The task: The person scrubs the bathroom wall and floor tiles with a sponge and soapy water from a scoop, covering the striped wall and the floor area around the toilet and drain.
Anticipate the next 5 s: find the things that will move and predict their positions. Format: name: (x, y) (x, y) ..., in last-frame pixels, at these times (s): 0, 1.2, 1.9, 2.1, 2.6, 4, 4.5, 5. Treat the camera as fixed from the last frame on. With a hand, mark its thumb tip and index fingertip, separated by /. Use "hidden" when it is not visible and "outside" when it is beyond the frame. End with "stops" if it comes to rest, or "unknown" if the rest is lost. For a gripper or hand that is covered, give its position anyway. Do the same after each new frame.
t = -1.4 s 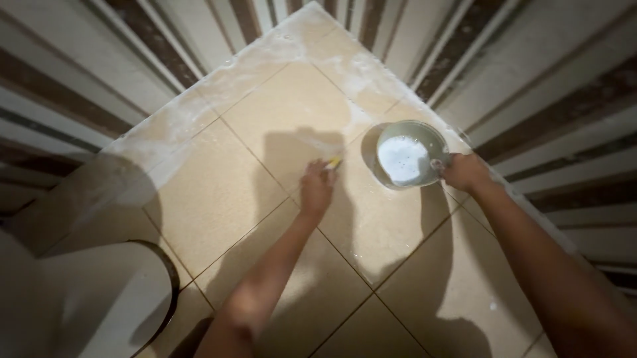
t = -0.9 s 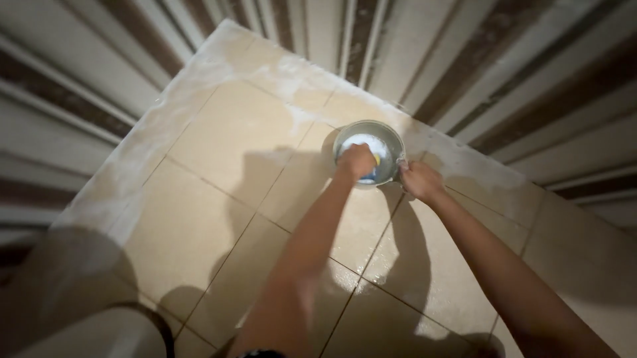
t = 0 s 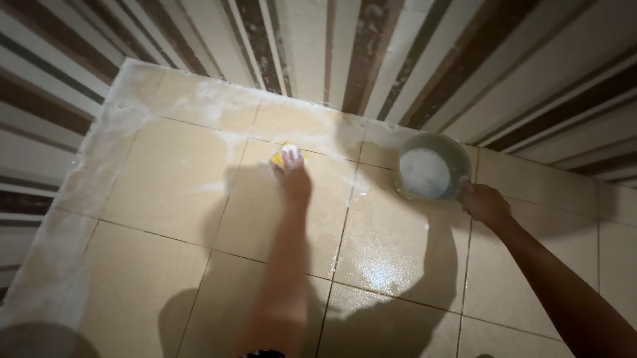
yellow and green sponge: (289, 156) (221, 221) (235, 260) (313, 278) (332, 284) (309, 272) outside (322, 293)
gray-green plastic water scoop: (434, 167) (395, 160) (382, 157) (378, 157) (355, 174) (341, 166) (343, 176) (336, 234)
left hand: (295, 172)/(290, 160) (243, 223)/(234, 212) (256, 269)/(245, 259) (308, 294)/(305, 277) (339, 305)/(341, 285) (341, 288)/(321, 269) outside (309, 307)/(310, 298)
right hand: (464, 179)/(465, 205) (426, 170)/(430, 180) (410, 168)/(411, 174) (406, 166)/(409, 172) (389, 184)/(393, 193) (366, 181)/(372, 178) (379, 181)/(376, 189) (371, 240)/(379, 240)

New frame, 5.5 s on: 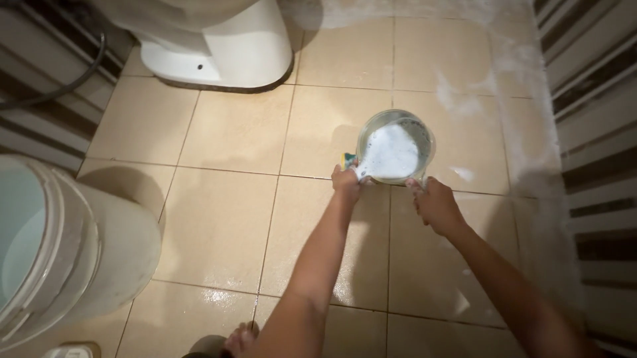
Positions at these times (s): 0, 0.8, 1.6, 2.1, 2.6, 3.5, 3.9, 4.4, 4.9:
yellow and green sponge: (350, 163) (363, 190) (263, 178) (312, 214) (366, 202) (346, 202) (329, 203) (232, 227) (273, 219)
gray-green plastic water scoop: (395, 147) (401, 144) (405, 138) (404, 132) (395, 130) (390, 131) (389, 130) (391, 127) (346, 166)
left hand: (356, 169)/(353, 162) (324, 190)/(320, 178) (281, 189)/(274, 180) (307, 234)/(311, 221) (363, 216)/(361, 201) (349, 216)/(347, 194) (321, 207)/(326, 195) (254, 239)/(243, 227) (276, 234)/(277, 219)
right hand: (407, 182)/(419, 197) (411, 165)/(411, 184) (417, 163)/(415, 179) (412, 157)/(411, 166) (400, 153)/(402, 164) (398, 159)/(405, 169) (397, 159)/(405, 167) (401, 158)/(401, 166) (363, 191)/(373, 202)

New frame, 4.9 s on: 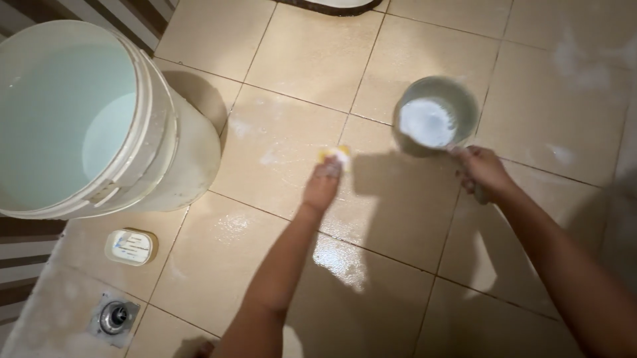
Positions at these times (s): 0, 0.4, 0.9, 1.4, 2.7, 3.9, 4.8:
yellow and green sponge: (334, 159) (313, 164) (320, 168) (293, 142) (307, 187) (448, 180) (533, 204)
gray-green plastic water scoop: (436, 114) (401, 126) stops
left hand: (334, 175)/(338, 160) (311, 172)/(310, 161) (325, 173)/(320, 166) (289, 165)/(295, 137) (312, 204)/(316, 186) (448, 205)/(446, 200) (531, 231)/(536, 216)
right hand: (453, 146)/(456, 161) (406, 153)/(426, 140) (380, 134)/(381, 131) (321, 175)/(320, 161) (355, 217)/(370, 187) (488, 260)/(496, 242) (556, 313)/(573, 313)

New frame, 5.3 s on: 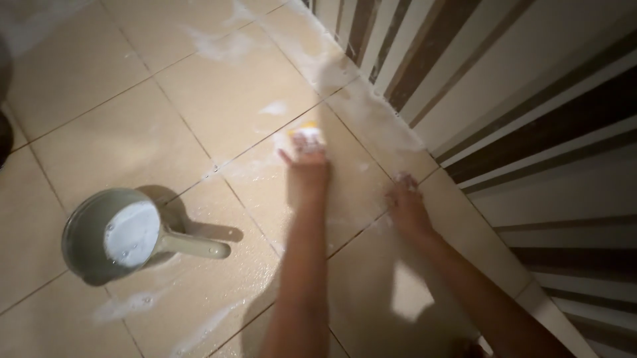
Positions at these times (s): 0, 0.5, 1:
yellow and green sponge: (307, 138) (317, 159) (116, 345)
left hand: (328, 150)/(320, 137) (333, 176)/(325, 161) (154, 338)/(140, 342)
right hand: (388, 196)/(396, 181) (372, 207)/(369, 186) (257, 231)/(251, 213)

